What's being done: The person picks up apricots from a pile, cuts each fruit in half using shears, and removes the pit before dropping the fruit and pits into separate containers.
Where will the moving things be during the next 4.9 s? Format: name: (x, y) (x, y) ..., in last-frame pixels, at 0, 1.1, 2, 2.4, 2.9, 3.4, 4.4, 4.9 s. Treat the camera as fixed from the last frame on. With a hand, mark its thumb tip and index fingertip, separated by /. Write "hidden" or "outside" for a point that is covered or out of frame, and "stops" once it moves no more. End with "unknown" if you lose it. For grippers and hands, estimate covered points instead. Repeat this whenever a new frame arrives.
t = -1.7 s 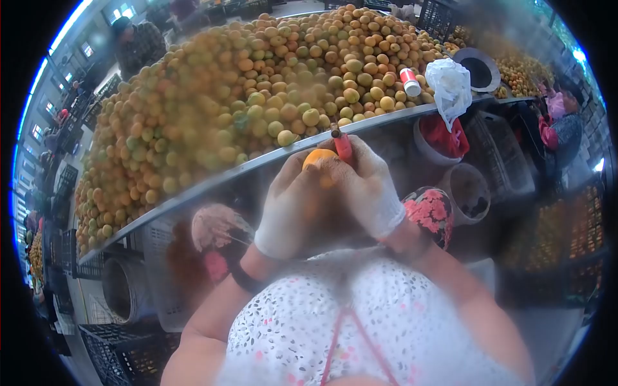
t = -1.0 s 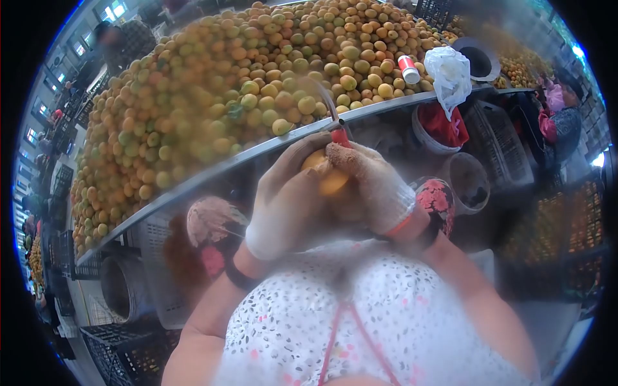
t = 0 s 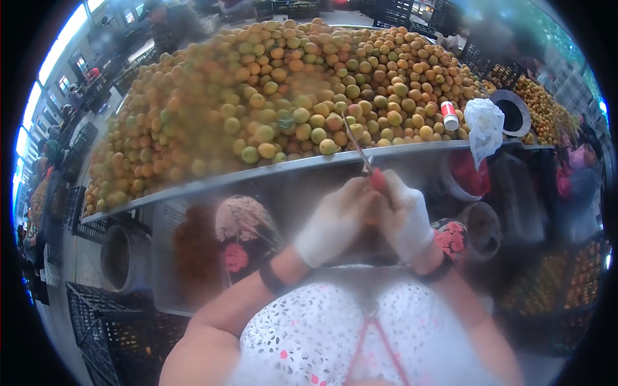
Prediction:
red-handled curved knife: (370, 167) (367, 170) (365, 159) (356, 165) (354, 171) (351, 153) (340, 159) (335, 162)
yellow apricot: hidden hidden (299, 134) (332, 147) (335, 152) (340, 131) (302, 144) (284, 150)
left hand: (373, 192)/(377, 186) (251, 126)/(255, 117) (304, 147)/(306, 121) (335, 159)/(338, 126) (343, 162)/(345, 134) (327, 127)/(354, 135) (301, 143)/(316, 149) (280, 146)/(295, 152)
right hand: (368, 195)/(374, 187) (368, 185)/(372, 181) (369, 172)/(366, 168) (357, 182)/(359, 179) (353, 191)/(354, 189) (349, 172)/(351, 166) (335, 174)/(334, 162) (346, 176)/(339, 167)

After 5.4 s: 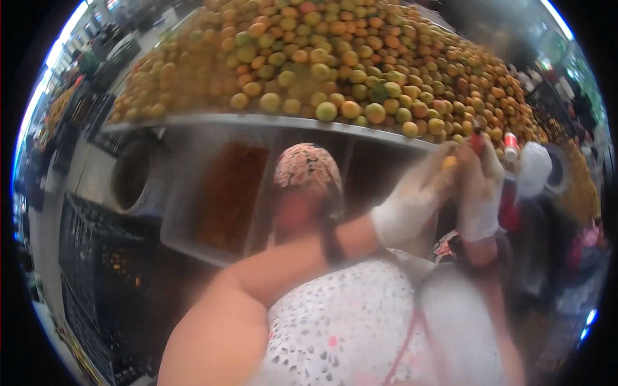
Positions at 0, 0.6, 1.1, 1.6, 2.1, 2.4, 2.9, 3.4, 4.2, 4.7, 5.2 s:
red-handled curved knife: (477, 133) (456, 137) (497, 150) (512, 167) (464, 150) (451, 168) (489, 164) (544, 187) (546, 235) (544, 225) (489, 193)
yellow apricot: (450, 163) (459, 174) (466, 183) (472, 186) (458, 171) (438, 160) (453, 180) (460, 176) (467, 180) (473, 185) (468, 176)
left hand: (449, 164)/(453, 151) (444, 149)/(462, 172) (474, 194)/(470, 192) (461, 163)/(471, 177) (481, 194)/(475, 174) (447, 154)/(452, 165) (457, 156)/(461, 167) (469, 171)/(469, 165) (474, 174)/(472, 161) (483, 181)/(481, 165) (475, 169)/(475, 152)
right hand: (465, 147)/(462, 137) (453, 153)/(458, 153) (474, 173)/(480, 166) (506, 169)/(491, 167) (464, 164)/(470, 163) (455, 180)/(466, 168) (485, 171)/(488, 167) (530, 182)/(509, 172) (528, 195)/(511, 203) (531, 195)/(513, 220) (509, 176)/(498, 183)

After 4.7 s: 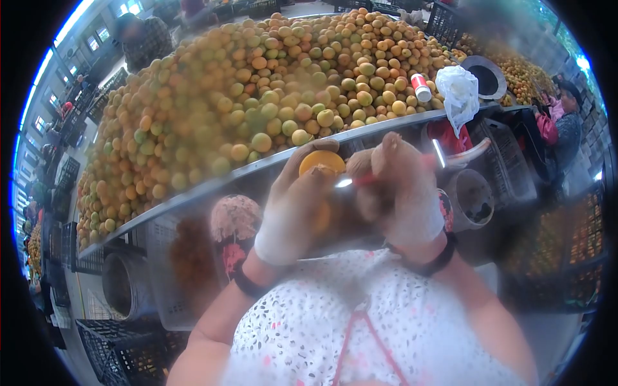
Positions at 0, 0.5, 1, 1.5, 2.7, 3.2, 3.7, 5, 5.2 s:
red-handled curved knife: (437, 159) (368, 160) (377, 135) (346, 193) (359, 153) (350, 137) (348, 161) (387, 150) (384, 152)
yellow apricot: (322, 172) (320, 164) (331, 203) (294, 206) hidden hidden hidden hidden hidden
red-blushed orange apricot: hidden hidden hidden hidden hidden (286, 129) (317, 149) hidden hidden
left hand: (321, 165)/(329, 144) (315, 155)/(322, 135) (329, 178)/(337, 180) (287, 177)/(304, 177) (225, 138)/(211, 143) (282, 131)/(288, 117) (323, 170)/(321, 135) outside outside
right hand: (391, 139)/(388, 178) (385, 128)/(371, 145) (416, 117)/(401, 129) (312, 183)/(302, 168) (344, 163)/(349, 159) (351, 149)/(349, 152) (351, 169)/(349, 174) (389, 157)/(375, 176) (387, 161)/(373, 171)

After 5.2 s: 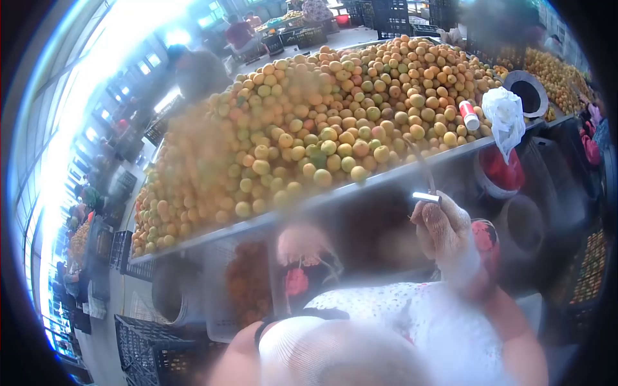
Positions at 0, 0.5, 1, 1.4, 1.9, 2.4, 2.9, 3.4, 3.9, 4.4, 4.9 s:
red-handled curved knife: (430, 196) (428, 198) (397, 211) (392, 205) (395, 202) (397, 198) (388, 193) (395, 197) (395, 194) (387, 189) (419, 174)
red-blushed orange apricot: hidden (385, 214) (371, 197) (370, 187) (374, 188) (377, 182) (370, 182) (385, 184) (384, 182) (385, 184) (405, 192)
left hand: outside (394, 249)/(395, 196) (382, 217)/(372, 183) (380, 192)/(374, 175) (352, 171)/(383, 183) (384, 197)/(385, 178) (366, 183)/(384, 181) (381, 181)/(392, 191) (371, 171)/(394, 184) (362, 169)/(388, 180) (403, 201)/(406, 181)
right hand: (432, 204)/(420, 213) (431, 212)/(417, 216) (398, 230)/(405, 228) (395, 228)/(402, 225) (391, 226)/(400, 221) (394, 213)/(397, 212) (386, 214)/(390, 207) (393, 214)/(401, 210) (391, 212)/(398, 205) (394, 213)/(400, 199) (410, 184)/(409, 185)

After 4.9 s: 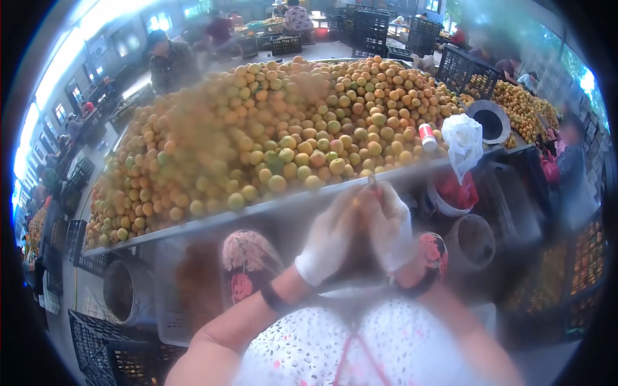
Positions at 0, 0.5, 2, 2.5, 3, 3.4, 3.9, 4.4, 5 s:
red-handled curved knife: (373, 185) (375, 169) (339, 203) (349, 210) (341, 211) (345, 201) (347, 195) (348, 202) (358, 192)
red-blushed orange apricot: (358, 201) (341, 199) hidden (274, 229) hidden hidden hidden hidden hidden
left hand: (356, 209)/(360, 192) (315, 190)/(332, 205) (342, 218)/(350, 225) (267, 223)/(273, 229) (205, 202)/(205, 199) (251, 154)/(246, 147) (244, 141)/(246, 139) (243, 172)/(246, 159) (266, 171)/(268, 155)
right hand: (363, 194)/(362, 195) (355, 186)/(356, 189) (349, 228)/(348, 210) (356, 230)/(357, 220) (345, 225)/(347, 217) (350, 212)/(351, 208) (351, 209)/(350, 205) (352, 218)/(351, 214) (361, 203)/(357, 202)

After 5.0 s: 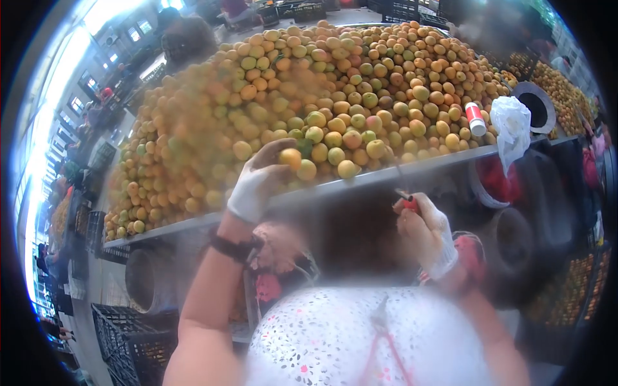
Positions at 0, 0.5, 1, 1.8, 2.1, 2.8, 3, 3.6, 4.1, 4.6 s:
red-handled curved knife: (405, 196) (386, 230) (386, 244) (391, 251) (389, 270) (379, 244) (380, 243) (385, 223) (386, 222) (390, 215)
yellow-orange apricot: (290, 159) (357, 219) (348, 240) (358, 249) (341, 233) (340, 219) (342, 222) (367, 198) (376, 204) (382, 194)
left hand: (288, 167)/(290, 142) (336, 203)/(365, 184) (328, 236)/(356, 212) (357, 259)/(368, 233) (339, 237)/(358, 205) (346, 233)/(349, 190) (353, 236)/(347, 188) (348, 195)/(382, 200) (391, 226)/(381, 197) (357, 188)/(380, 200)
right hand: (408, 210)/(403, 207) (385, 249)/(385, 244) (390, 264)/(383, 253) (378, 270)/(377, 262) (401, 290)/(380, 315) (373, 263)/(382, 258) (374, 266)/(385, 258) (381, 249)/(393, 236) (383, 246)/(394, 239) (385, 241)/(398, 236)

